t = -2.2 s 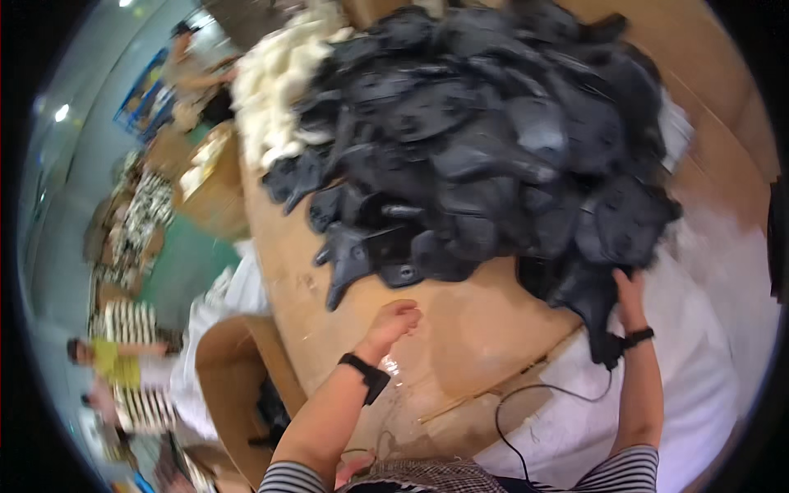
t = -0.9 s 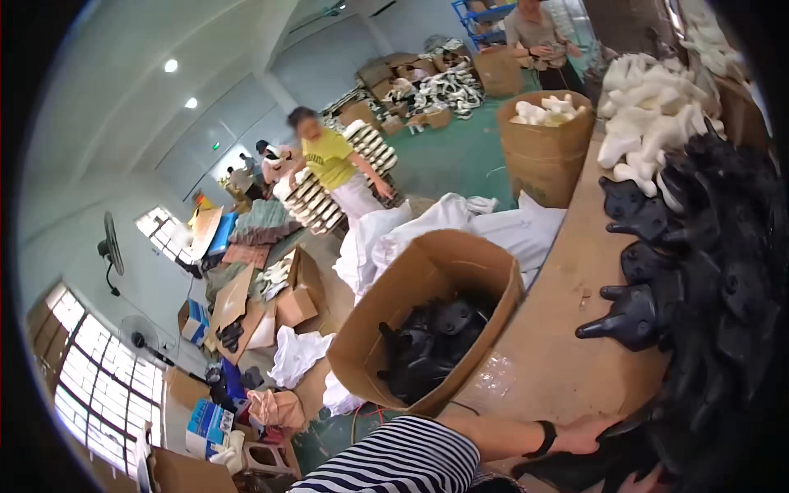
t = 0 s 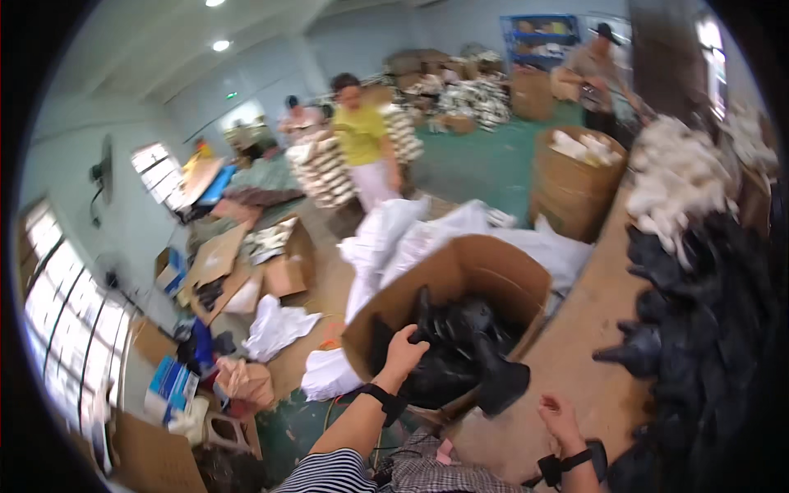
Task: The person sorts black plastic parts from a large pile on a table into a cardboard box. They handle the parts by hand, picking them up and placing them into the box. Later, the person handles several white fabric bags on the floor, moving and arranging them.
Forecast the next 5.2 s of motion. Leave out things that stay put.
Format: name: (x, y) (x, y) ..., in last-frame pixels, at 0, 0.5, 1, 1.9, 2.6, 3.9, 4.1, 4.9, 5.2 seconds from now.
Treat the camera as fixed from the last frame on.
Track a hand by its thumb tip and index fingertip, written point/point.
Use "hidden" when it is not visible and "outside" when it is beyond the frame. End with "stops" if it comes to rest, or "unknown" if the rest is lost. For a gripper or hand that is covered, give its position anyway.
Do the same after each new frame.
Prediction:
bunch of black plastic saddle shells: hidden (674, 424) (669, 414) (470, 311) hidden hidden hidden hidden hidden
bunch of black plastic saddle shells: hidden hidden hidden (675, 439) (675, 439) (694, 441) (684, 426) hidden hidden
left hand: (425, 344)/(413, 327) (602, 349)/(598, 340) (666, 379)/(657, 376) (447, 344)/(447, 325) (552, 326)/(544, 316) (678, 449)/(687, 432) (660, 443)/(672, 419) (610, 286)/(596, 267) (718, 315)/(714, 290)

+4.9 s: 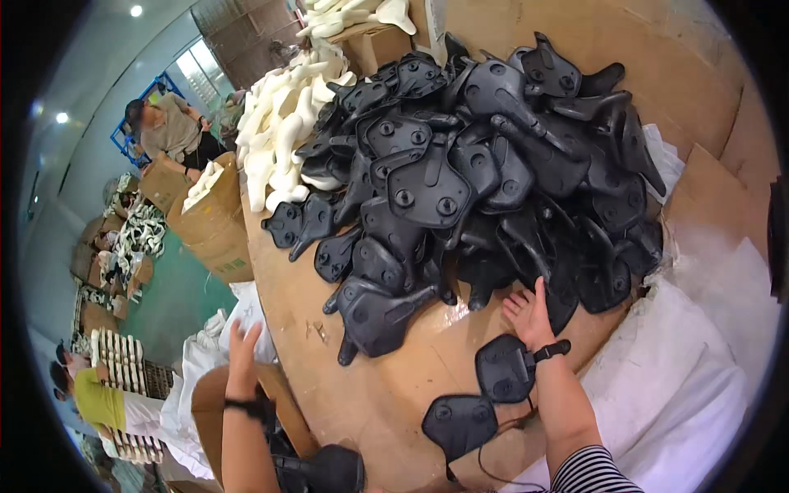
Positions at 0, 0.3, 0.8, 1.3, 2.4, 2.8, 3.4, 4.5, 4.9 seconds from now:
bunch of black plastic saddle shells: (444, 222) (433, 220) (475, 254) (409, 397) hidden hidden hidden hidden hidden
bunch of black plastic saddle shells: hidden hidden hidden hidden (474, 276) (450, 279) (436, 330) (283, 461) (283, 461)
left hand: (254, 331)/(238, 323) (406, 176)/(378, 161) (473, 273)/(447, 236) (398, 458)/(350, 416) (398, 221)/(370, 198) (394, 228)/(383, 221) (374, 362)/(375, 346) (286, 492)/(300, 492) (299, 490)/(316, 485)
right hand: (537, 280)/(517, 290) (523, 235)/(502, 236) (505, 292)/(487, 287) (408, 448)/(399, 438) (567, 290)/(569, 299) (532, 267)/(530, 265) (531, 333)/(528, 316) (480, 394)/(476, 389) (429, 427)/(425, 423)

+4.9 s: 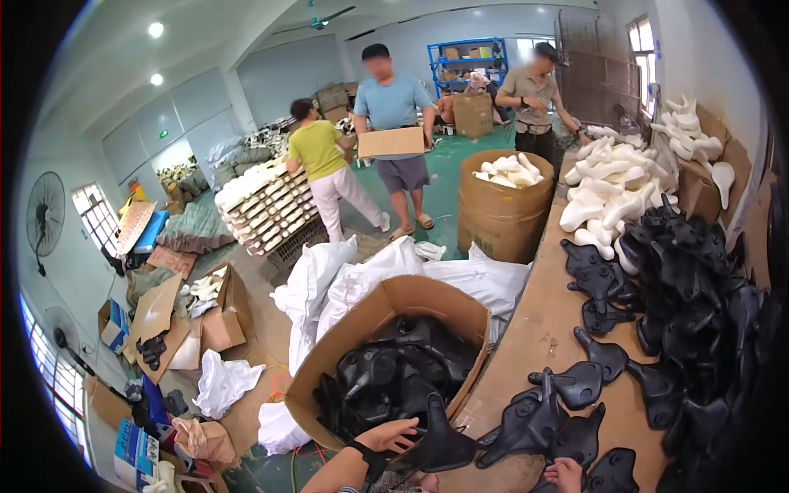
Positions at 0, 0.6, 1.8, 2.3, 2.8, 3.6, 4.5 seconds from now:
black plastic saddle shell: (440, 444) (455, 442) (459, 445) hidden hidden hidden hidden
left hand: (415, 421)/(414, 428) (438, 470)/(437, 459) (290, 479)/(290, 477) outside/(276, 490) (278, 484)/(282, 489) outside outside
right hand: (556, 465)/(554, 461) (477, 459)/(494, 446) (412, 474)/(416, 451) (442, 444)/(445, 435) (394, 368)/(392, 364) (331, 445)/(330, 438) (339, 466)/(337, 460)

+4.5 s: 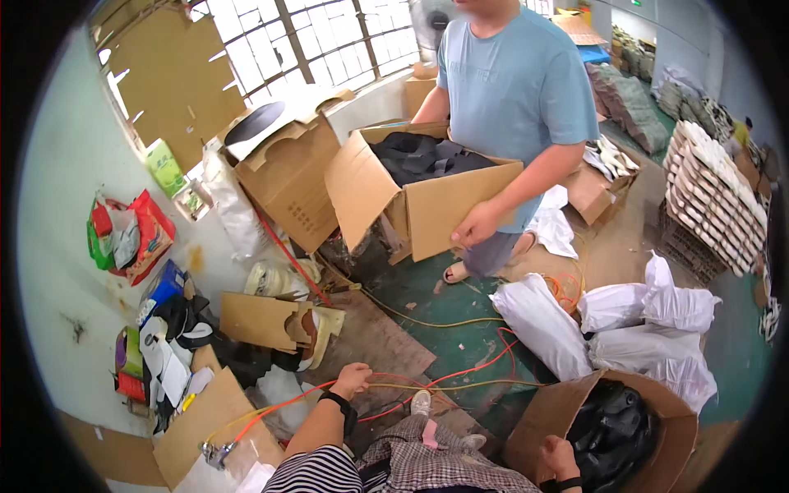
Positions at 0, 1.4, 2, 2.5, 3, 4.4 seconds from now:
left hand: (372, 372)/(370, 370) (369, 436)/(361, 426) (392, 419)/(386, 406) (423, 374)/(420, 361) (335, 433)/(325, 415) outside
right hand: (542, 449)/(546, 442) (495, 411)/(492, 404) (519, 411)/(520, 407) (528, 421)/(529, 419) (491, 362)/(492, 360) (159, 445)/(158, 444)

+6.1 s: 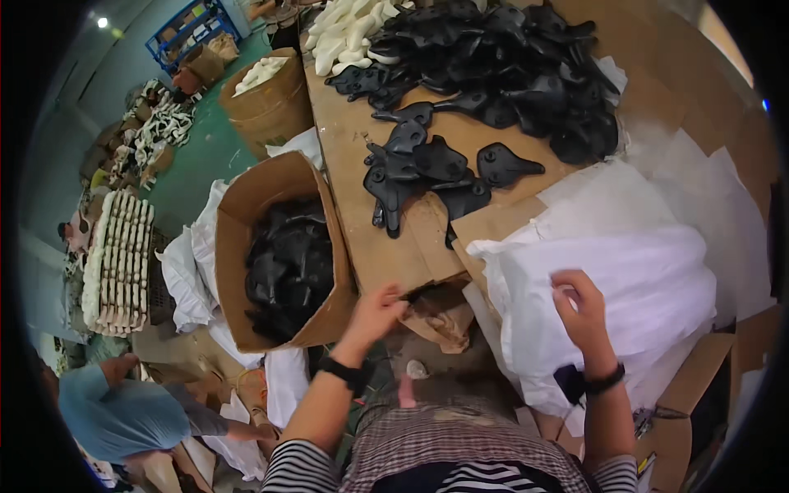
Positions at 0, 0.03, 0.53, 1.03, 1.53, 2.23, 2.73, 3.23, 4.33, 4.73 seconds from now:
bunch of black plastic saddle shells: (397, 179) (397, 179) (397, 179) (411, 188) (419, 185) (337, 169) (288, 152) hidden hidden hidden
black plastic saddle shell: hidden hidden hidden (554, 98) (554, 98) (554, 98) (554, 98) (554, 98) (552, 104) (491, 117)
left hand: (424, 305)/(423, 285) (399, 298)/(396, 282) (312, 245)/(310, 244) (395, 175)/(381, 185) (399, 170)/(403, 181) (308, 188)/(309, 176) (151, 121)/(155, 114) (341, 2)/(338, 1) (537, 88)/(521, 89) (480, 101)/(476, 98)
right hand: (560, 293)/(560, 280) (548, 277)/(547, 265) (490, 184)/(493, 191) (486, 172)/(508, 180) (469, 185)/(488, 188) (345, 203)/(343, 194) outside (571, 38)/(573, 46) (614, 123)/(615, 118) (573, 137)/(576, 134)

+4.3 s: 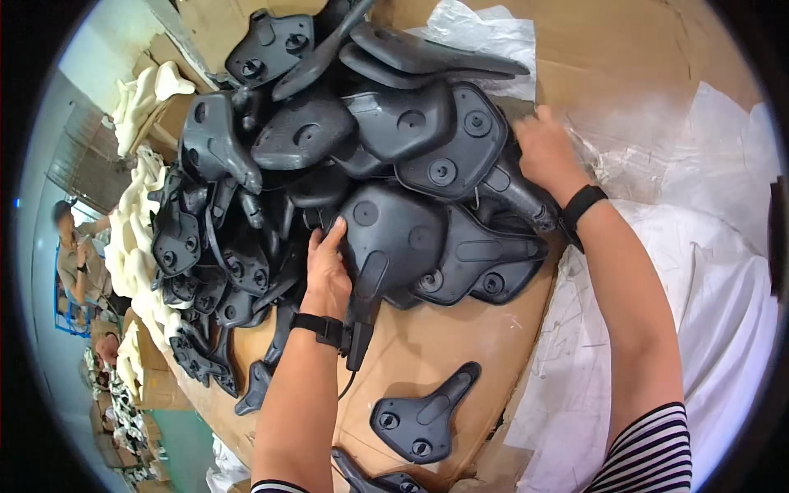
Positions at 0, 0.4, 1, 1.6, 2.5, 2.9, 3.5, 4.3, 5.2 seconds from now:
bunch of black plastic saddle shells: (425, 142) (425, 142) (397, 185) (404, 179) outside outside hidden hidden hidden
bunch of black plastic saddle shells: hidden hidden hidden hidden hidden hidden (353, 214) (341, 230) (326, 292)
black plastic saddle shell: (388, 240) (325, 390) (306, 405) (306, 405) hidden hidden hidden hidden hidden
left hand: (340, 223)/(322, 227) (288, 355)/(280, 336) (311, 166)/(294, 101) (314, 154)/(300, 169) outside unknown
right hand: (524, 145)/(518, 132) (494, 340)/(495, 326) (484, 170)/(488, 181) (478, 156)/(458, 166) outside/(315, 492) outside (552, 190)/(544, 198) (422, 194)/(428, 185) (383, 241)/(390, 237)

